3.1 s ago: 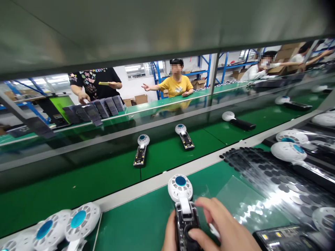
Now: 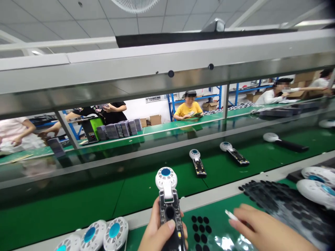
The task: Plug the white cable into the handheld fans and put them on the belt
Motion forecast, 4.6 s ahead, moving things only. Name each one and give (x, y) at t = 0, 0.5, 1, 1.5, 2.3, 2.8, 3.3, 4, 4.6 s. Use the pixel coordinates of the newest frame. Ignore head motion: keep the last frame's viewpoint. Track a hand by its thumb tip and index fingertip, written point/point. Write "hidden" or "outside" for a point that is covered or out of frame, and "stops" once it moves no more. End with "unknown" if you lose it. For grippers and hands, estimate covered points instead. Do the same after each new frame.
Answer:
white-headed handheld fan: (169, 206) (163, 177) (240, 157) stops
white-headed handheld fan: (197, 162) (201, 160) (189, 183) (183, 231) (184, 232) (190, 230) (191, 227) (191, 226) (189, 218)
white charging cable: (233, 217) (196, 170) (204, 202) (211, 229) (210, 222) (196, 235) (195, 238) (195, 241) (218, 221)
left hand: (174, 217)/(166, 196) (164, 170)/(162, 168) (189, 170)/(196, 173) (183, 210)/(187, 215) (183, 214)/(187, 220) (188, 219)/(191, 218) (188, 219)/(191, 218) (189, 220)/(192, 219) (199, 232)/(192, 219)
right hand: (226, 209)/(237, 223) (198, 169)/(200, 168) (202, 196)/(199, 200) (217, 231)/(206, 229) (213, 226)/(215, 232) (198, 239)/(194, 245) (200, 242)/(198, 249) (200, 243)/(195, 250) (221, 220)/(228, 242)

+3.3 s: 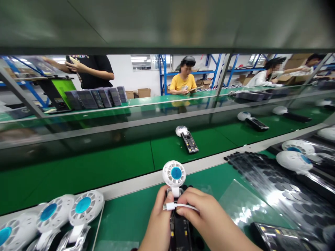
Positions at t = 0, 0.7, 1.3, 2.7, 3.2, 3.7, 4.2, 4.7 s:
white-headed handheld fan: (177, 207) (178, 206) (179, 202) (154, 156) (170, 143) stops
white-headed handheld fan: (294, 238) (294, 238) (294, 238) (294, 238) (325, 250) (175, 185) (174, 198) (174, 198)
white charging cable: (177, 206) (177, 208) (205, 191) hidden hidden hidden (196, 185) (206, 183)
left hand: (171, 188)/(174, 186) (173, 189)/(175, 187) (184, 204)/(176, 188) (151, 144)/(150, 146) outside/(283, 229) (183, 184)/(182, 185) (181, 203)/(169, 187) (181, 198)/(170, 188)
right hand: (182, 209)/(180, 216) (181, 209)/(176, 216) (210, 190)/(213, 210) unknown

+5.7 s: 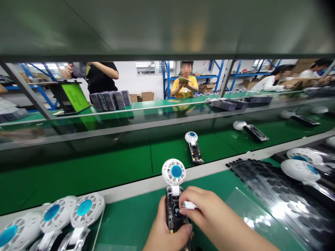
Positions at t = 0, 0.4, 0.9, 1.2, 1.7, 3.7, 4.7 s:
white-headed handheld fan: (176, 204) (176, 203) (176, 202) (176, 202) (176, 204) hidden (145, 148)
white-headed handheld fan: (315, 184) (315, 184) (315, 184) (315, 184) (315, 184) (315, 184) (322, 186)
white charging cable: (190, 205) (191, 208) (188, 213) (187, 218) (188, 218) hidden outside
right hand: (184, 210)/(182, 215) (190, 207)/(182, 214) (193, 214)/(181, 218) (192, 215)/(181, 221) (187, 209)/(180, 217) unknown

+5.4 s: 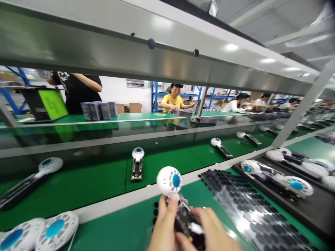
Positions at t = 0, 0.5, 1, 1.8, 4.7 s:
white-headed handheld fan: (181, 208) (142, 224) (148, 224) (145, 225) (177, 156)
white-headed handheld fan: (30, 183) (30, 183) (30, 183) (30, 183) (131, 153)
white charging cable: (196, 228) (167, 214) (172, 218) (159, 242) hidden
left hand: (171, 192)/(175, 190) (138, 204)/(156, 228) (142, 204)/(152, 209) (144, 207)/(152, 212) (141, 153)/(139, 151)
right hand: (190, 232)/(191, 214) (170, 215)/(160, 215) (161, 223)/(159, 227) (162, 239)/(148, 247) unknown

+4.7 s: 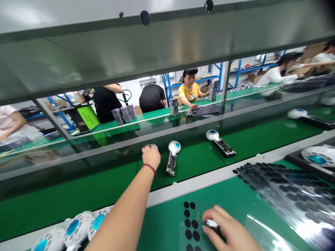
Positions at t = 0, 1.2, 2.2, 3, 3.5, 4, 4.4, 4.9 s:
white-headed handheld fan: (152, 151) (173, 211) (184, 219) (183, 218) (177, 219) (176, 221) (177, 220) (174, 220)
white charging cable: hidden (200, 204) (191, 219) (194, 225) (191, 220) (192, 221) (190, 221) (188, 223)
left hand: (162, 150)/(160, 148) (179, 209)/(175, 204) (195, 237)/(175, 200) (194, 235)/(173, 202) (177, 212)/(172, 201) (165, 207)/(170, 200) (165, 205)/(169, 201) (165, 203)/(171, 200)

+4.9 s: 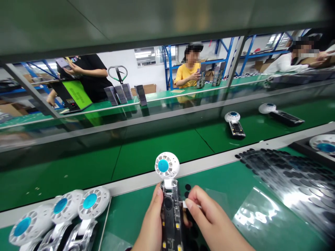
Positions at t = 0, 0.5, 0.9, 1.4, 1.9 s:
white charging cable: (187, 204) (186, 203) (186, 204) (186, 204) (200, 195)
left hand: (162, 184)/(168, 181) (166, 186)/(168, 182) (167, 189)/(168, 182) (163, 187)/(168, 181) (159, 183)/(167, 181)
right hand: (187, 199)/(193, 212) (185, 199)/(189, 214) (184, 199)/(187, 216) (184, 198)/(188, 214) (193, 191)/(193, 212)

